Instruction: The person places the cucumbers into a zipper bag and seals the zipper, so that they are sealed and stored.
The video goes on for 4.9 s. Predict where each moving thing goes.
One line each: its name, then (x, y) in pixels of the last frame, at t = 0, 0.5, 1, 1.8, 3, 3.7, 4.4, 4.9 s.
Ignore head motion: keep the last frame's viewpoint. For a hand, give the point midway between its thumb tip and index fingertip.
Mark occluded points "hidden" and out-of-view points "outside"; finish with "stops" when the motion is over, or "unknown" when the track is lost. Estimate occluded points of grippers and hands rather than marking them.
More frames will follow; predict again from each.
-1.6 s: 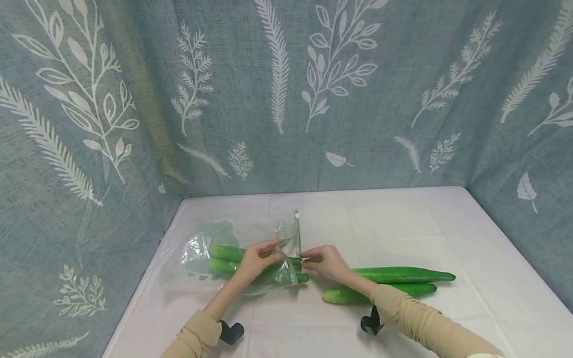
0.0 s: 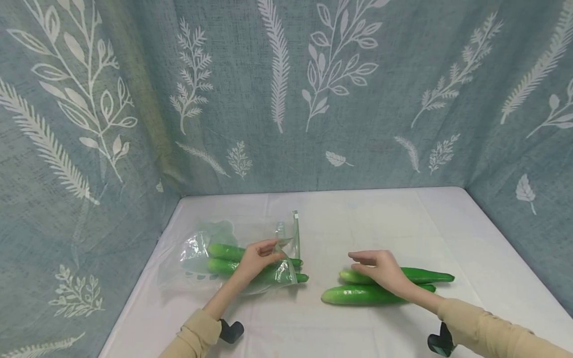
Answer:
right hand: (336, 259) (352, 261) (365, 262) (396, 254) (426, 271) (423, 274) (424, 268) (424, 262)

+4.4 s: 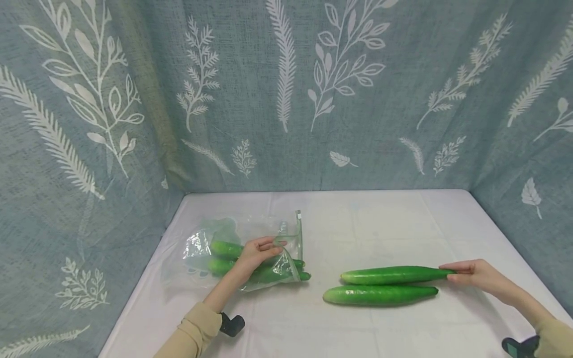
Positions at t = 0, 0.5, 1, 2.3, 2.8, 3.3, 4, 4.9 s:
green cucumber: (397, 274) (398, 271) (395, 252) (380, 247) (366, 246) (353, 247) (335, 248) (309, 247)
right hand: (428, 270) (428, 264) (428, 253) (411, 248) (399, 245) (385, 243) (363, 242) (338, 242)

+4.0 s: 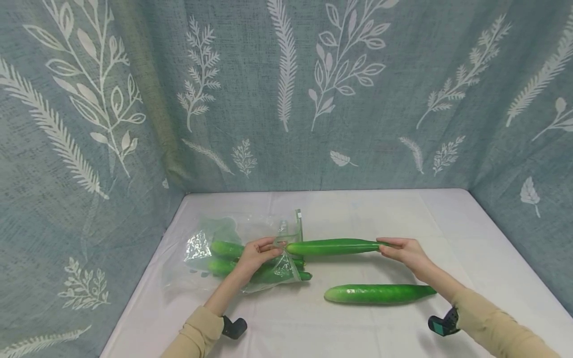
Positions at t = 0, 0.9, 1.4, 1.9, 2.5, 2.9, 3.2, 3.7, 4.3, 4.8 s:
green cucumber: (336, 247) (310, 246) (295, 246) (280, 245) (266, 243) (260, 243) stops
right hand: (363, 241) (339, 241) (322, 244) (308, 246) (293, 246) (287, 246) (286, 246) (293, 246) (296, 247) (309, 249)

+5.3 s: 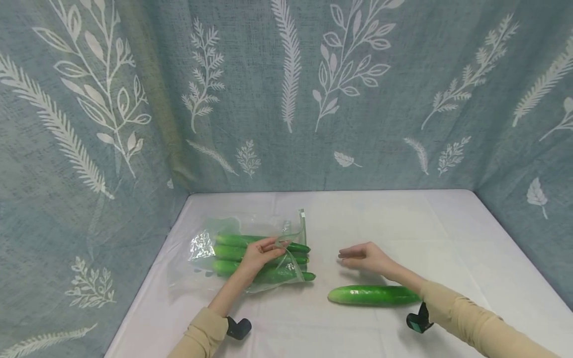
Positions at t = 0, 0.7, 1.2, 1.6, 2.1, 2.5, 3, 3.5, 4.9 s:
green cucumber: (385, 295) (385, 295) (385, 295) (385, 295) (385, 295) (385, 295) (385, 295) (385, 295) (385, 283)
right hand: (328, 255) (346, 259) (358, 259) (370, 262) (396, 268) (411, 274) (414, 284) (417, 289) (416, 272)

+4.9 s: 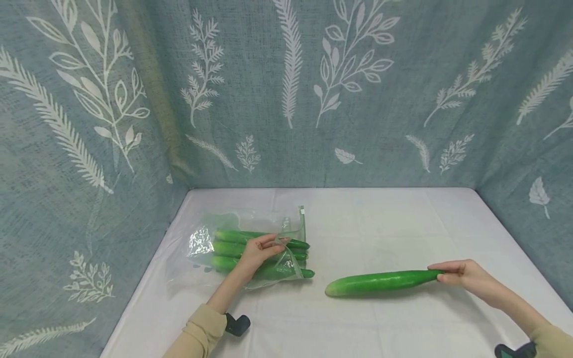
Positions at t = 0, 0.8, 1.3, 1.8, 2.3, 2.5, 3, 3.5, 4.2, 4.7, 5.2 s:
green cucumber: (384, 281) (383, 268) (383, 260) (376, 253) (365, 245) (360, 243) (350, 240) (332, 238) (311, 234) (294, 231) (283, 229)
right hand: (415, 270) (417, 263) (418, 259) (407, 254) (397, 247) (392, 244) (380, 240) (362, 239) (338, 235) (320, 231) (309, 232)

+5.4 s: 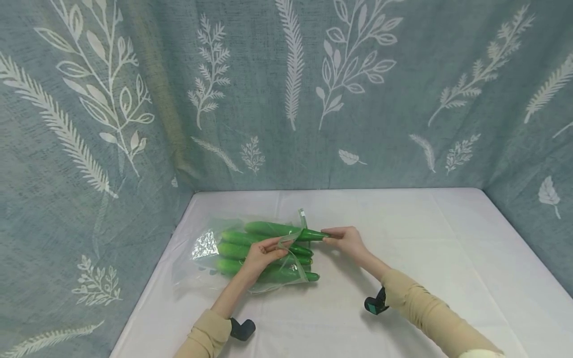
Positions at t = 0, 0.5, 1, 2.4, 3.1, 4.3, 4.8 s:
clear zipper bag: (245, 253) (244, 253) (243, 253) (246, 258) (245, 255) (323, 226) (326, 232)
green cucumber: (285, 231) (276, 229) (270, 228) (271, 232) (271, 232) hidden hidden
left hand: (278, 243) (277, 243) (277, 243) (290, 221) (297, 209) (266, 159) (292, 170)
right hand: (310, 234) (299, 232) (294, 229) (299, 282) (290, 295) (390, 174) (293, 172)

